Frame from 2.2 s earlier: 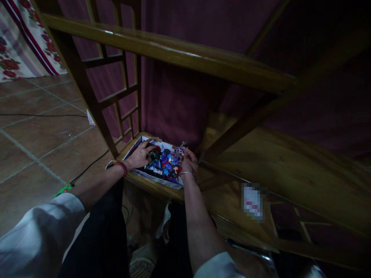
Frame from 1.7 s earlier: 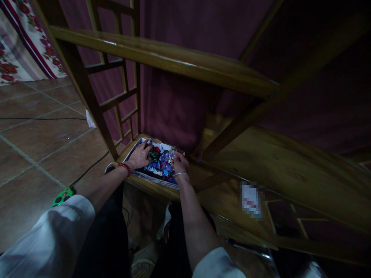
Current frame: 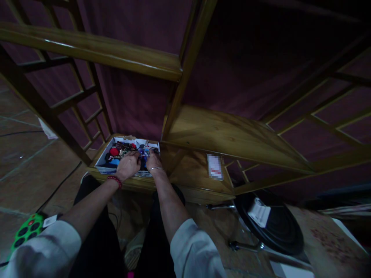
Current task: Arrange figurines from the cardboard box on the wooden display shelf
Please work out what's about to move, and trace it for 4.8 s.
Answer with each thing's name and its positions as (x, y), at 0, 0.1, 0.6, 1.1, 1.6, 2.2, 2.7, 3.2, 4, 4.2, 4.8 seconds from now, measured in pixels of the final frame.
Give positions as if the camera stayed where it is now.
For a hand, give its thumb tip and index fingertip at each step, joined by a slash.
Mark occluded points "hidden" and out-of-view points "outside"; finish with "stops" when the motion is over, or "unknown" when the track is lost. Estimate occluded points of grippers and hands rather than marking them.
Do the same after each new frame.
clear crystal deer figurine: (145, 153) (144, 153) (144, 153) (144, 153) (143, 152) (143, 151) (136, 150) (124, 167) (120, 206) (110, 212) (107, 210)
left hand: (140, 160)/(142, 155) (140, 159)/(141, 155) (140, 159)/(140, 158) (141, 159)/(139, 159) (141, 156)/(140, 156) (138, 155)/(139, 155) (134, 157)/(133, 158) (123, 181)/(119, 180) (110, 243)/(102, 206) (92, 245)/(92, 204) (97, 237)/(99, 221)
right hand: (149, 159)/(148, 152) (149, 159)/(149, 152) (149, 159)/(148, 151) (148, 159)/(148, 152) (149, 157)/(147, 152) (148, 155)/(147, 150) (143, 154)/(140, 148) (136, 169)/(134, 163) (141, 220)/(138, 210) (133, 226)/(131, 214) (126, 229)/(126, 217)

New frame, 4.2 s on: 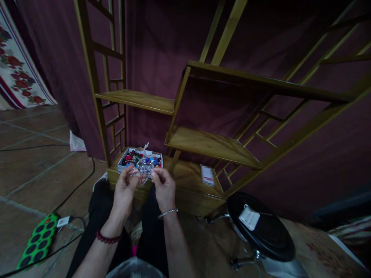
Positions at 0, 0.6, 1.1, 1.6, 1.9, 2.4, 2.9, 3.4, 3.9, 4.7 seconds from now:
clear crystal deer figurine: (144, 167) (142, 168) (142, 167) (143, 167) (144, 168) (146, 169) (148, 170) (153, 171) (161, 171) (167, 170)
left hand: (140, 173)/(135, 166) (139, 176)/(137, 175) (141, 174)/(140, 175) (141, 172)/(141, 174) (142, 173)/(142, 176) (143, 174)/(143, 178) (144, 174)/(145, 180) (151, 174)/(152, 174) (156, 172)/(155, 175) (165, 181)/(164, 177)
right hand: (154, 173)/(153, 171) (151, 175)/(150, 173) (151, 175)/(150, 173) (152, 173)/(150, 173) (154, 173)/(153, 172) (155, 174)/(152, 169) (152, 177)/(152, 169) (153, 179)/(156, 168) (161, 179)/(165, 168) (168, 181)/(170, 169)

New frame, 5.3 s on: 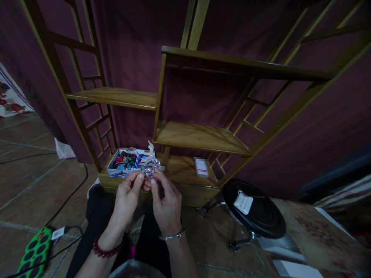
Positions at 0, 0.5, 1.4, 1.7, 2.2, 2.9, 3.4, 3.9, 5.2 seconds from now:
clear crystal deer figurine: (151, 168) (158, 167) (183, 157) (191, 154) (197, 147) (213, 131) (223, 124) (242, 114) (335, 59)
left hand: (146, 174)/(148, 175) (150, 169)/(153, 173) (174, 153)/(175, 162) (183, 148)/(183, 159) (191, 139)/(186, 150) (201, 129)/(201, 127) (212, 134)/(213, 121) (225, 125)/(230, 112) (303, 76)/(317, 70)
right hand: (155, 182)/(154, 169) (174, 179)/(175, 165) (189, 167)/(188, 154) (196, 162)/(194, 151) (200, 152)/(198, 145) (216, 136)/(215, 133) (226, 128)/(226, 126) (243, 118)/(246, 114) (345, 56)/(337, 63)

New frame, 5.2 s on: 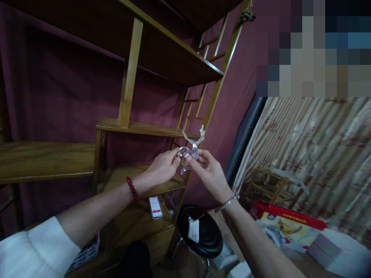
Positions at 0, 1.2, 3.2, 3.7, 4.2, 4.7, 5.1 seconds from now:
clear crystal deer figurine: (188, 153) (190, 121) (189, 118) (187, 120) stops
left hand: (181, 159)/(187, 152) (185, 126)/(187, 126) (187, 129)/(186, 128) (187, 129)/(185, 129) (188, 130)/(186, 129) (190, 123)/(188, 127) (190, 123)/(187, 127)
right hand: (188, 158)/(190, 154) (187, 122)/(191, 121) (184, 121)/(186, 125) (186, 117)/(185, 121) (183, 125)/(186, 124) (183, 126)/(185, 125) (182, 125)/(184, 125)

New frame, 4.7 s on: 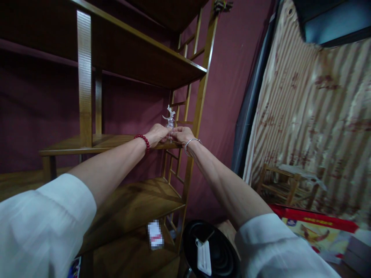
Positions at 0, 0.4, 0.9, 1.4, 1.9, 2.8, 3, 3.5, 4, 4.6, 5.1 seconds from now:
left hand: (174, 129)/(172, 134) (174, 129)/(170, 134) (172, 128)/(169, 134) (173, 127)/(168, 132) (174, 128)/(169, 132) (172, 128)/(167, 132) (170, 129)/(168, 133) (171, 128)/(167, 131) (169, 127)/(165, 131) (165, 127)/(167, 130) (167, 141)/(170, 143)

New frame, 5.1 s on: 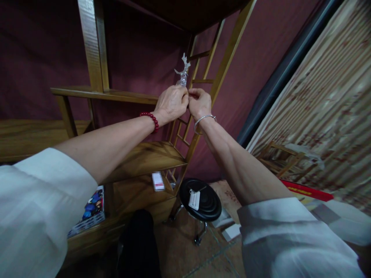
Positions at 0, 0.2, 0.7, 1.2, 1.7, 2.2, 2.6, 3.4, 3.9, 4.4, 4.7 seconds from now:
left hand: (186, 97)/(188, 100) (184, 101)/(187, 104) (174, 122)/(178, 125) (150, 170)/(158, 169) (106, 213)/(115, 212) (80, 223)/(84, 217) (85, 220)/(87, 222) (84, 218)/(85, 225) (66, 219)/(70, 220) (59, 219)/(61, 213) (59, 219)/(63, 214)
right hand: (189, 95)/(187, 91) (188, 98)/(185, 92) (182, 121)/(178, 106) (157, 169)/(148, 157) (114, 212)/(104, 204) (90, 220)/(88, 218) (90, 220)/(90, 221) (90, 219)/(89, 222) (94, 223)/(91, 223) stops

